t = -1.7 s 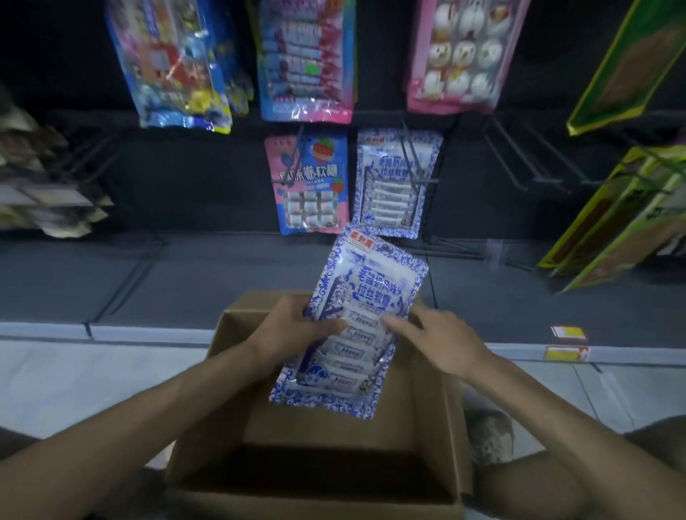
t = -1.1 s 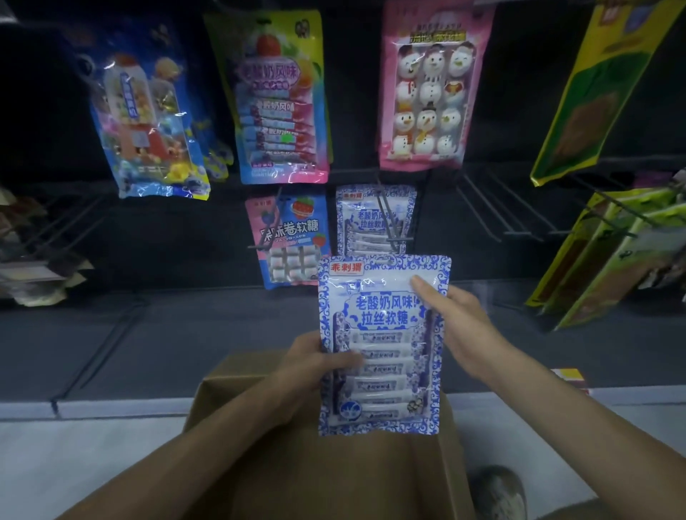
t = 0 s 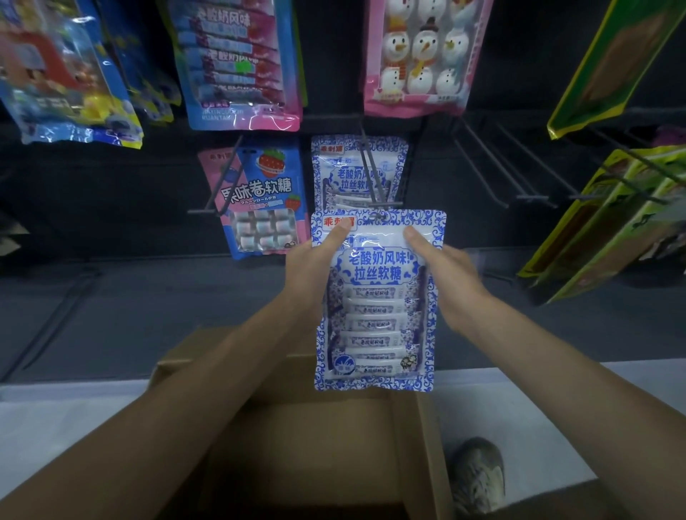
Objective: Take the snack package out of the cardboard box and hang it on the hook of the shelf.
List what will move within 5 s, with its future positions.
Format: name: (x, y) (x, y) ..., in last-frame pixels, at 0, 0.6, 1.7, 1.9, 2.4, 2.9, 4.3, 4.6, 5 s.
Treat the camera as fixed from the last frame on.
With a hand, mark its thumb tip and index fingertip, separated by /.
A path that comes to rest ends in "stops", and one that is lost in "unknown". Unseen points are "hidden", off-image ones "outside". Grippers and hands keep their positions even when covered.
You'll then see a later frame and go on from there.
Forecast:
blue and white candy packet: (377, 300) (382, 299) (360, 237) (360, 232) (364, 217) (361, 198) (359, 201) (355, 206) (355, 206)
left hand: (362, 213)/(342, 237) (346, 201)/(334, 234) (351, 246)/(316, 233) (355, 248)/(307, 226) (353, 236)/(324, 231) (346, 193)/(306, 182) (344, 235)/(323, 228) (329, 267)/(312, 238) (270, 351)/(262, 293)
right hand: (404, 226)/(401, 247) (403, 336)/(398, 317) (377, 251)/(392, 257) (382, 247)/(394, 255) (387, 231)/(392, 229) (360, 196)/(409, 174) (376, 230)/(419, 197) (363, 270)/(395, 219) (338, 363)/(378, 274)

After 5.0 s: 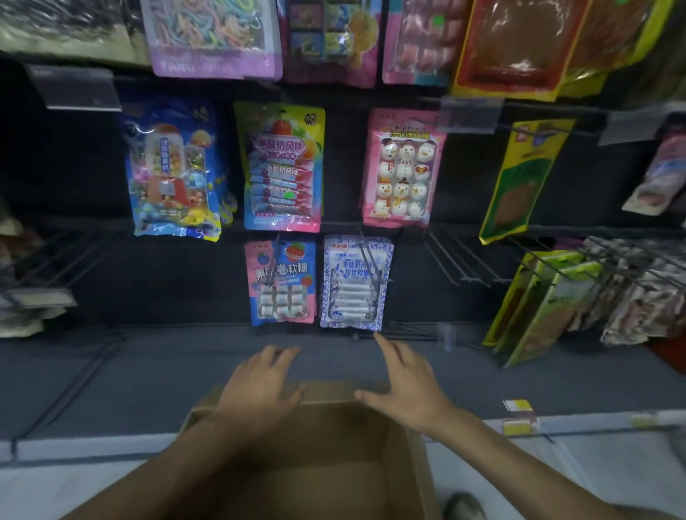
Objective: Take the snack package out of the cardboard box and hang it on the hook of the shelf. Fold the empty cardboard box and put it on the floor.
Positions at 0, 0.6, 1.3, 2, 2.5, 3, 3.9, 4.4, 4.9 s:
dark brown cardboard box: (311, 461) (311, 461) outside outside outside outside outside (305, 513) outside
left hand: (305, 379)/(298, 339) (216, 510)/(206, 448) outside outside outside outside (242, 424)/(204, 404) (235, 390)/(198, 382) (181, 393)/(203, 398)
right hand: (353, 387)/(378, 326) (341, 488)/(353, 409) outside outside outside/(406, 507) outside/(375, 519) outside outside outside

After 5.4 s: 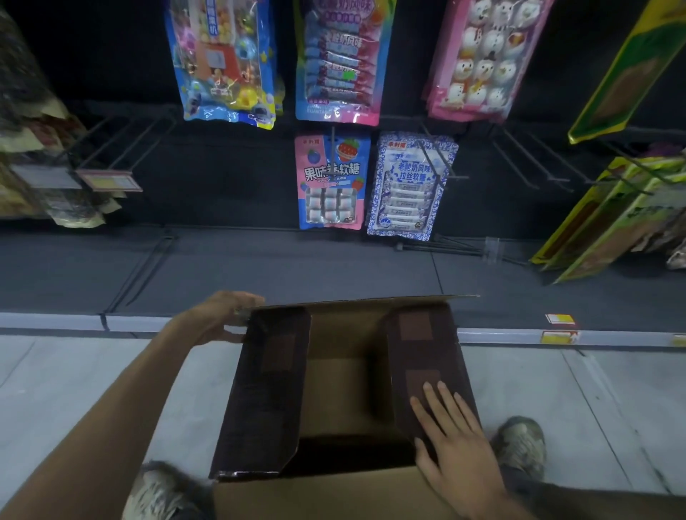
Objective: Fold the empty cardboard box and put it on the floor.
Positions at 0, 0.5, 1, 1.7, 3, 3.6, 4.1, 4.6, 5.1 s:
dark brown cardboard box: (345, 402) (348, 423) (354, 445) (348, 400) (338, 375) (119, 325) hidden hidden hidden
left hand: (261, 304)/(266, 304) (260, 353)/(236, 338) (255, 358)/(251, 366) (252, 364)/(261, 375) (273, 366)/(250, 339) outside unknown
right hand: (417, 451)/(413, 410) (422, 444)/(423, 416) (460, 500)/(475, 476) (456, 399)/(478, 400) (389, 365)/(407, 335) (229, 285)/(270, 255) unknown

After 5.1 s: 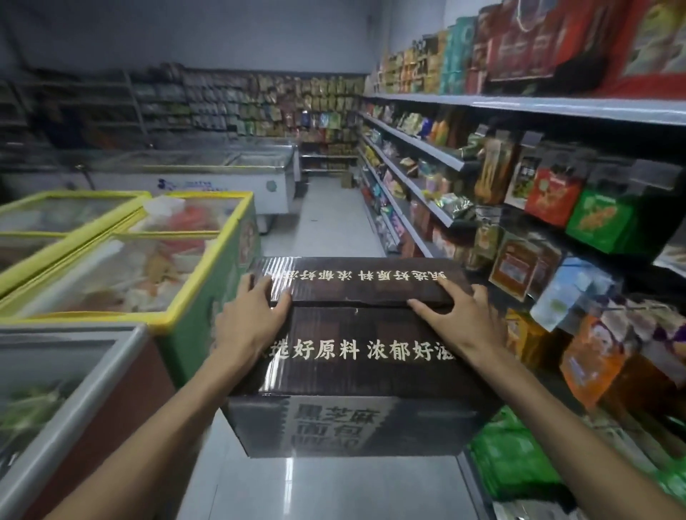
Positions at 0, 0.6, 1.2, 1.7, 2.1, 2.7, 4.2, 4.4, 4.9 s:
dark brown cardboard box: (359, 350) (303, 222) (330, 171) (316, 155) (319, 149) (320, 142) (331, 161) (330, 175) (331, 204)
left hand: (289, 288)/(271, 275) (265, 191)/(256, 188) (302, 149)/(294, 150) (293, 139)/(287, 140) (300, 134)/(295, 135) (306, 129)/(301, 131) (322, 158)/(318, 158) (321, 173)/(318, 173) (322, 203)/(318, 203)
right hand: (410, 298)/(439, 277) (331, 187)/(350, 182) (348, 145)/(360, 143) (328, 133)/(337, 133) (330, 132)/(338, 132) (330, 128)/(336, 128) (339, 158)/(343, 158) (339, 174)/(342, 173) (339, 205)/(343, 204)

